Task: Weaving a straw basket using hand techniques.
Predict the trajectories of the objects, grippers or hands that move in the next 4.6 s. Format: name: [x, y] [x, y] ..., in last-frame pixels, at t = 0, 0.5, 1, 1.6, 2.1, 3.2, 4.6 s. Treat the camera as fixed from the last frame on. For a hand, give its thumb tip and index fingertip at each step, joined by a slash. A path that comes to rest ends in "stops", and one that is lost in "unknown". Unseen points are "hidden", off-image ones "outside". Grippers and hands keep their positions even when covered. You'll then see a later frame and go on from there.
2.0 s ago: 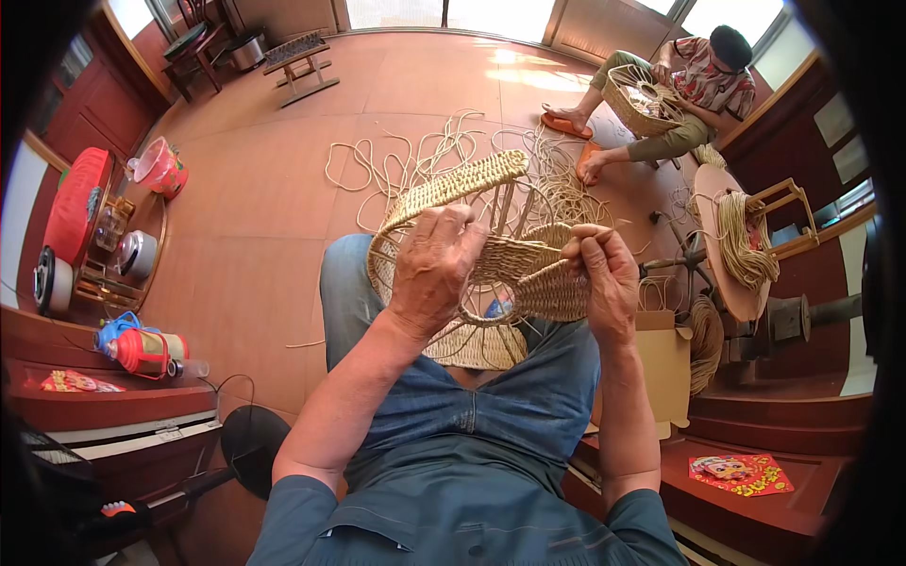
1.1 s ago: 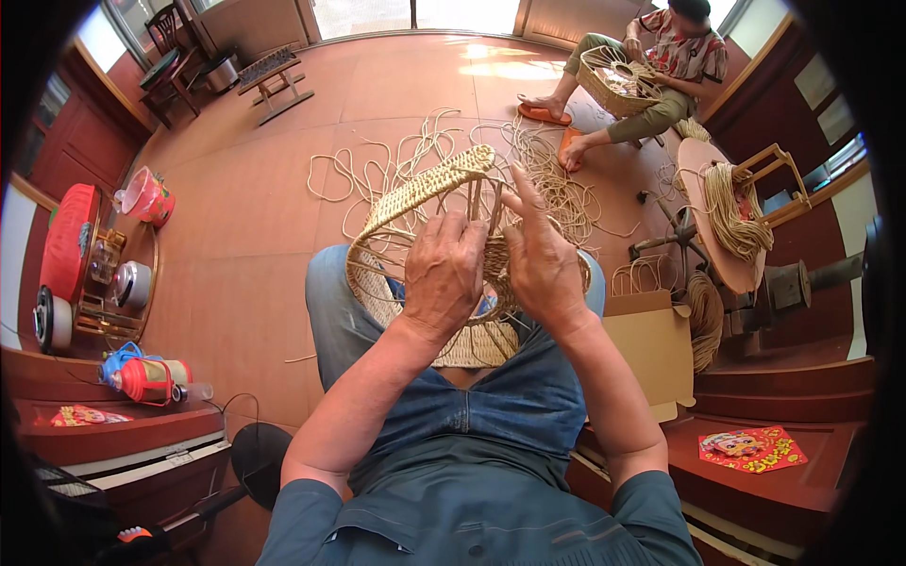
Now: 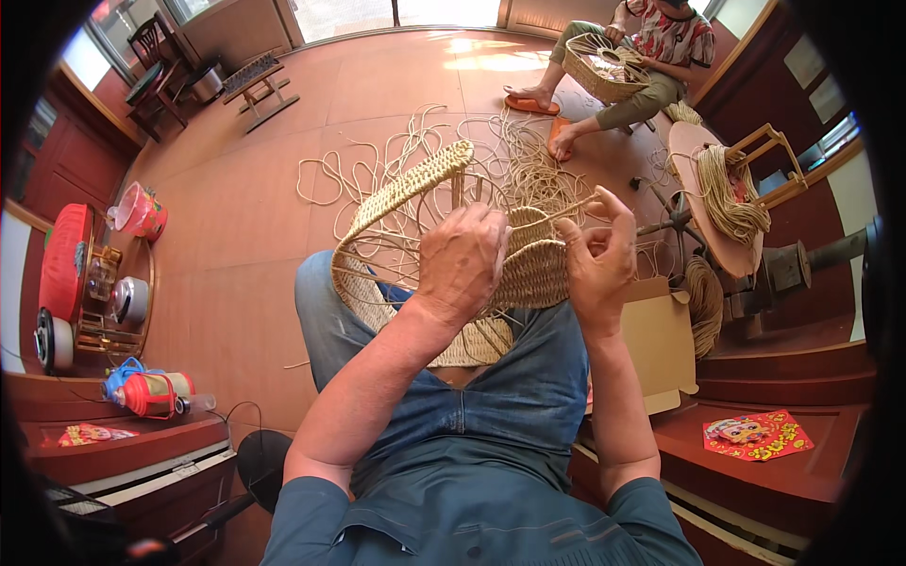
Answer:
partly woven straw basket: [446, 256] [446, 255] [450, 255] [450, 256] [448, 257] [471, 266] [458, 270]
short straw strand: [552, 215] [523, 221] [528, 218] [506, 231] [495, 224] [508, 247] [499, 218]
left hand: [508, 229]/[497, 230] [509, 230]/[494, 231] [505, 230]/[491, 233] [496, 228]/[486, 229] [472, 235]/[467, 220] [505, 265]/[487, 269] [477, 218]/[511, 173]
right hand: [570, 218]/[587, 197] [520, 256]/[555, 201] [507, 272]/[560, 211] [502, 272]/[536, 218] [500, 257]/[522, 209] [497, 235]/[534, 200] [503, 223]/[498, 224]

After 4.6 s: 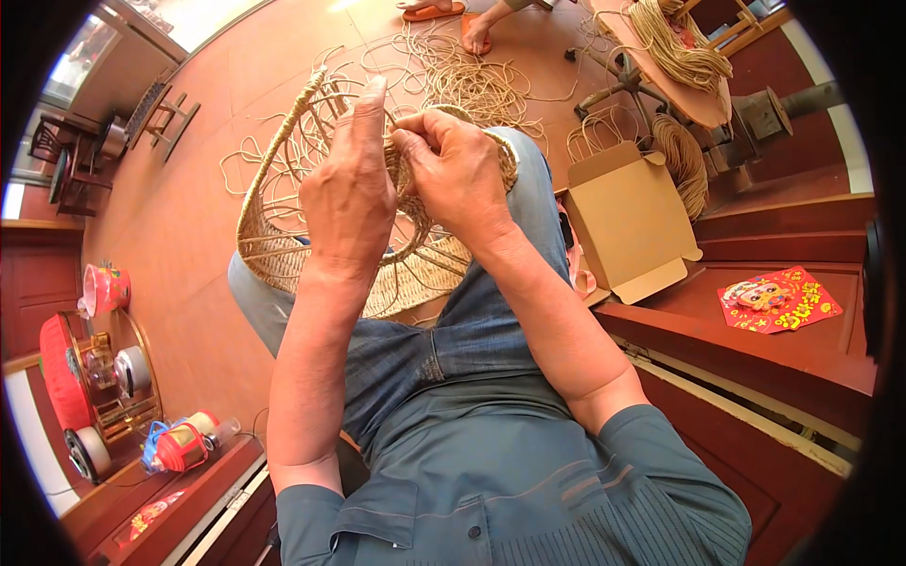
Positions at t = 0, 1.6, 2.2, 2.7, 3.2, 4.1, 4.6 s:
partly woven straw basket: [368, 205] [359, 202] [357, 197] [355, 197] [357, 197] [348, 200] [345, 203]
left hand: [366, 141]/[381, 77] [371, 163]/[363, 162] [322, 165]/[324, 148] [315, 159]/[306, 129] [320, 181]/[312, 126] [326, 184]/[313, 122] [306, 189]/[298, 146]
right hand: [400, 134]/[399, 137] [402, 148]/[408, 133] [376, 189]/[357, 155] [364, 192]/[350, 155] [361, 183]/[353, 157] [356, 171]/[330, 149] [347, 167]/[353, 158]

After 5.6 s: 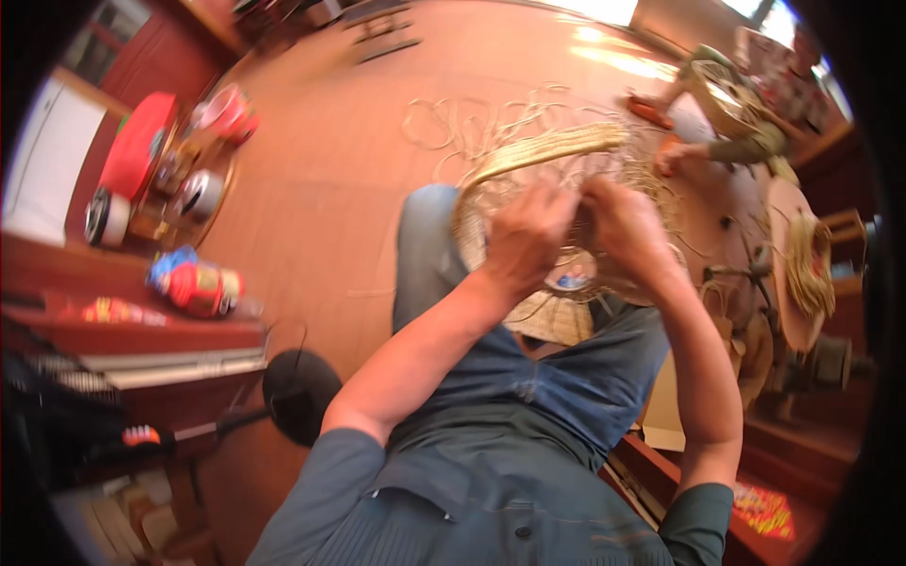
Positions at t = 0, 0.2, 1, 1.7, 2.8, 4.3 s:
partly woven straw basket: [559, 233] [561, 236] [583, 223] [590, 228] [618, 257] [579, 263]
long straw cord: [447, 127] [447, 127] [447, 127] [447, 127] [447, 127] [433, 176]
left hand: [561, 214]/[568, 199] [574, 208]/[575, 197] [616, 209]/[605, 199] [389, 269]/[391, 266] [408, 316]/[409, 311] [414, 207]/[416, 212]
right hand: [591, 198]/[589, 202] [595, 193]/[596, 194] [616, 211]/[620, 200] [650, 225]/[653, 198] [727, 249]/[708, 261] [723, 268]/[705, 261]

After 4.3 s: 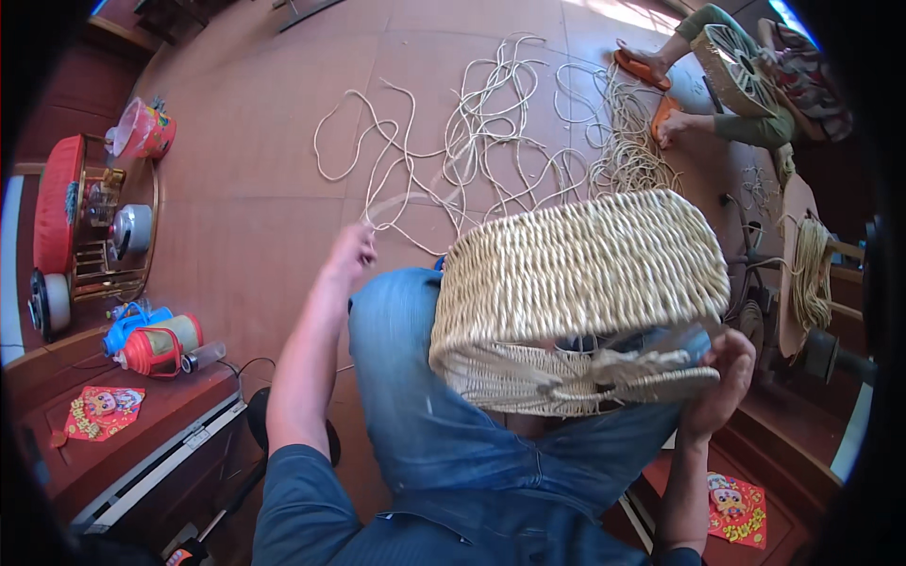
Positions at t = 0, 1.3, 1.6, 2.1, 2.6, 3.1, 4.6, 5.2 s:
partly woven straw basket: [580, 304] [578, 331] [578, 331] [578, 331] [578, 331] [578, 331] [588, 322] [591, 327]
long straw cord: [385, 184] [455, 371] [337, 270] [241, 85] [187, 328] outside [346, 459] [358, 469]
left hand: [367, 220]/[369, 225] [161, 251]/[168, 253] [86, 241]/[98, 248] [46, 157]/[64, 165] [55, 211]/[62, 201] [547, 459]/[567, 407] [565, 319]/[567, 299] [562, 336]/[564, 329]
right hand: [749, 358]/[729, 333] [791, 308]/[785, 305] [779, 292]/[780, 279] [787, 321]/[783, 309] [782, 345]/[779, 338] [493, 451]/[474, 450] [661, 358]/[661, 338] [663, 345]/[666, 326]

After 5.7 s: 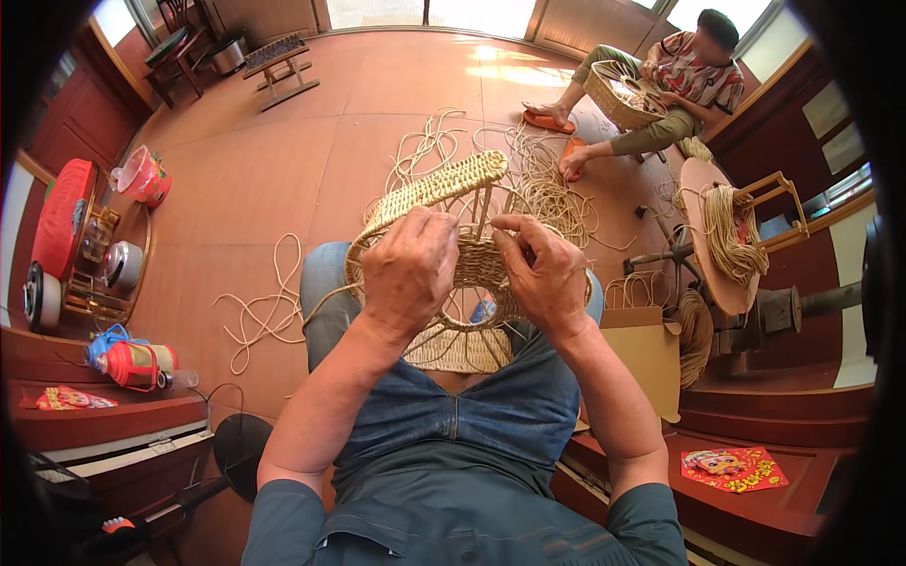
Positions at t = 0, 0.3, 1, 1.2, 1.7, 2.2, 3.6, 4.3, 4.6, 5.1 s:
left hand: [450, 232]/[451, 224] [454, 230]/[453, 225] [457, 228]/[457, 223] [464, 229]/[466, 221] [466, 235]/[476, 221] [457, 247]/[465, 236] [430, 235]/[425, 233] [434, 257]/[433, 255] [431, 242]/[428, 240] [432, 254]/[432, 244]
right hand: [502, 235]/[502, 224] [485, 220]/[496, 224] [488, 215]/[501, 226] [493, 217]/[497, 221] [498, 234]/[494, 224] [484, 244]/[484, 234] [458, 245]/[461, 236] stops

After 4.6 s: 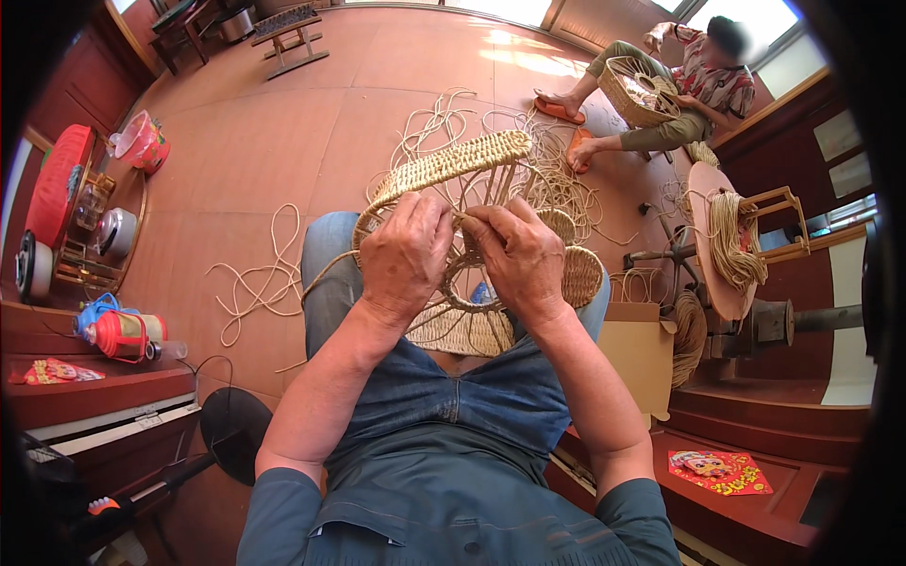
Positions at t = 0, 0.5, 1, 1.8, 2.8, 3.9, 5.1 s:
long straw cord: [273, 279] [273, 279] [275, 280] [281, 278] [282, 280] [598, 275] [619, 242]
left hand: [445, 217]/[441, 215] [446, 229]/[447, 218] [451, 237]/[458, 210] [467, 214]/[458, 214] [461, 209]/[451, 204] [504, 287]/[477, 281] [443, 216]/[459, 201]
right hand: [471, 220]/[475, 212] [467, 217]/[473, 216] [471, 219]/[476, 220] [505, 213]/[498, 198] [477, 199]/[476, 194] [730, 249]/[727, 264] [723, 253]/[703, 251]

